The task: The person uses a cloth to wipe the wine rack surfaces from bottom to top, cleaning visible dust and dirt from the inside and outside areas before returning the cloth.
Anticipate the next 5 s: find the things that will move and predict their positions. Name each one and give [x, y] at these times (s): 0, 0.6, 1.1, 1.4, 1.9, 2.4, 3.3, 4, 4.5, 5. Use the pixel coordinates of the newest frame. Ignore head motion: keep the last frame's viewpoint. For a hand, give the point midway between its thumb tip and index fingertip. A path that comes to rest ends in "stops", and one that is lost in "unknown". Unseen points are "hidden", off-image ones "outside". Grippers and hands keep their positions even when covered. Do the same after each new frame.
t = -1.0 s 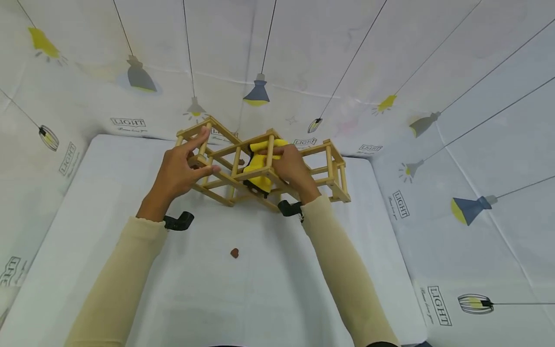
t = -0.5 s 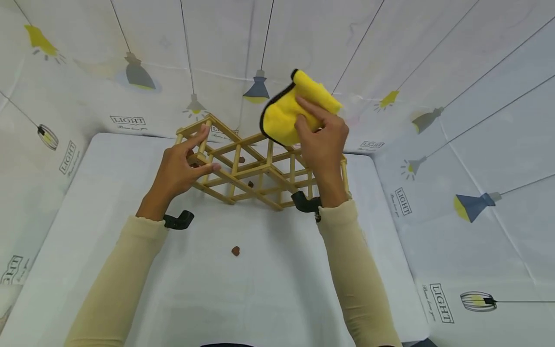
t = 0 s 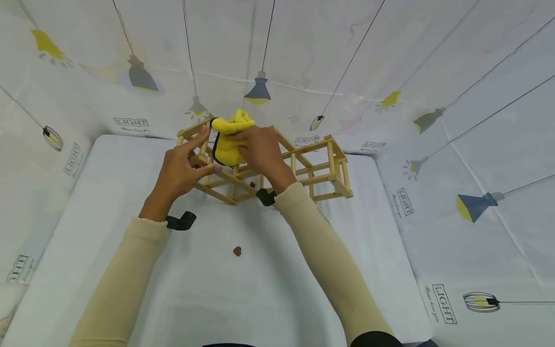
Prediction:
yellow cloth with black trim: [230, 139] [231, 147] [222, 143] [228, 149] [227, 147] [233, 140] [182, 136] [184, 135] [180, 135] [180, 137]
left hand: [225, 149] [225, 149] [224, 148] [224, 148] [224, 149] [213, 151] [183, 168] stops
right hand: [241, 144] [242, 145] [227, 142] [233, 143] [232, 142] [239, 133] [195, 134] [193, 126] stops

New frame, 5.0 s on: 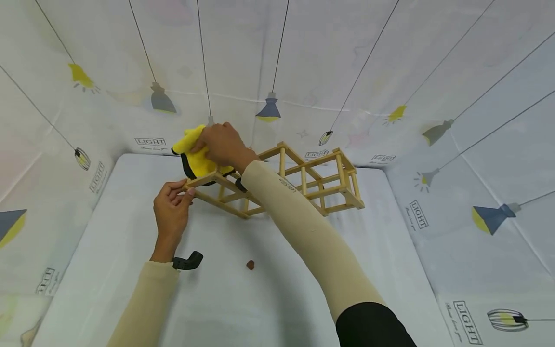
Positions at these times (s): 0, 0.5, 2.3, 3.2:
yellow cloth with black trim: [197, 153] [230, 119] hidden [273, 139]
right hand: [206, 145] [241, 115] unknown

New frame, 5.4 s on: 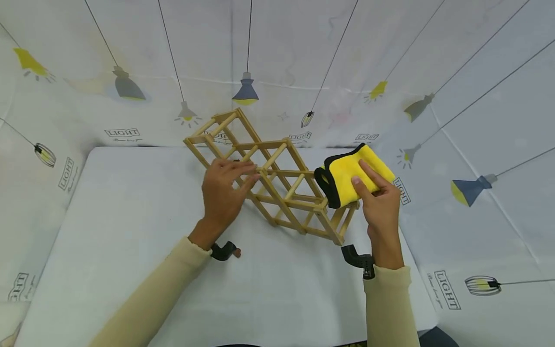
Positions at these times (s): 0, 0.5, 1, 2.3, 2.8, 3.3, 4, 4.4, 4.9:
yellow cloth with black trim: hidden [349, 185] [339, 202] [304, 224] [332, 179] [306, 159] [333, 148] [335, 143] [329, 161]
wooden lattice wine rack: hidden [276, 182] [279, 186] [278, 186] [277, 188] [269, 188] [263, 184] [261, 183] [255, 172]

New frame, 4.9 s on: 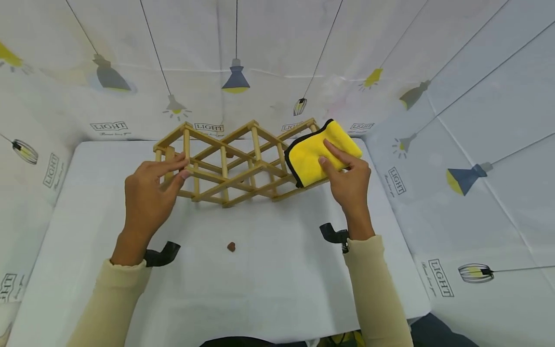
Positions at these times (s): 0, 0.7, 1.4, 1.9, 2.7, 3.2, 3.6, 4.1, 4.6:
yellow cloth with black trim: [319, 153] [341, 172] [338, 187] [335, 186] [334, 183] [306, 200] [295, 202] [282, 206] [263, 179]
left hand: [197, 167] [196, 154] stops
right hand: [329, 150] [347, 167] [343, 183] [345, 183] [342, 180] [312, 193] unknown

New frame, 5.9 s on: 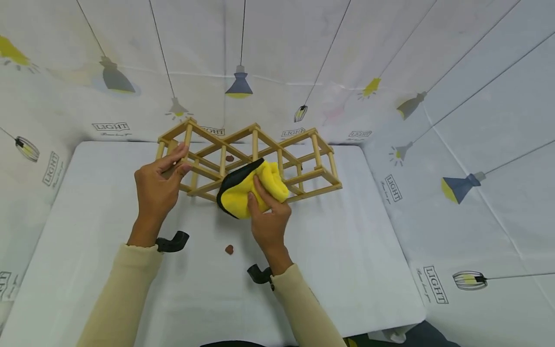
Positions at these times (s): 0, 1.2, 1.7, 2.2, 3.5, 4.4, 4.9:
yellow cloth with black trim: [251, 189] [231, 209] [213, 214] [198, 190] [222, 199] [185, 190] [164, 215]
left hand: [199, 156] [200, 132] [206, 133] [206, 134] [209, 136] stops
right hand: [258, 188] [241, 199] [221, 203] [206, 186] [227, 193] [192, 190] [172, 210]

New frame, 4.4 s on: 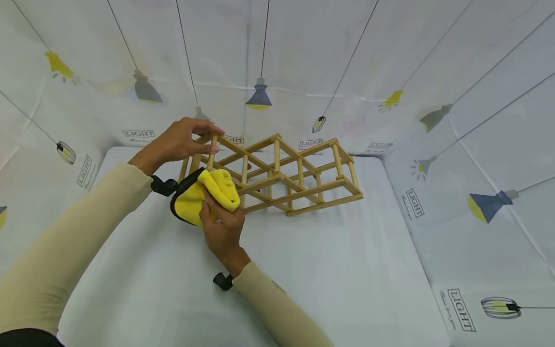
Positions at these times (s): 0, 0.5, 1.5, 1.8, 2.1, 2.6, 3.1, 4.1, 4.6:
yellow cloth with black trim: [204, 196] [183, 219] [220, 221] [229, 212] [218, 220] [231, 219] [254, 214] [282, 214] [274, 221]
right hand: [211, 196] [191, 214] [228, 213] [238, 206] [231, 211] [242, 213] [266, 205] [291, 210] [290, 211]

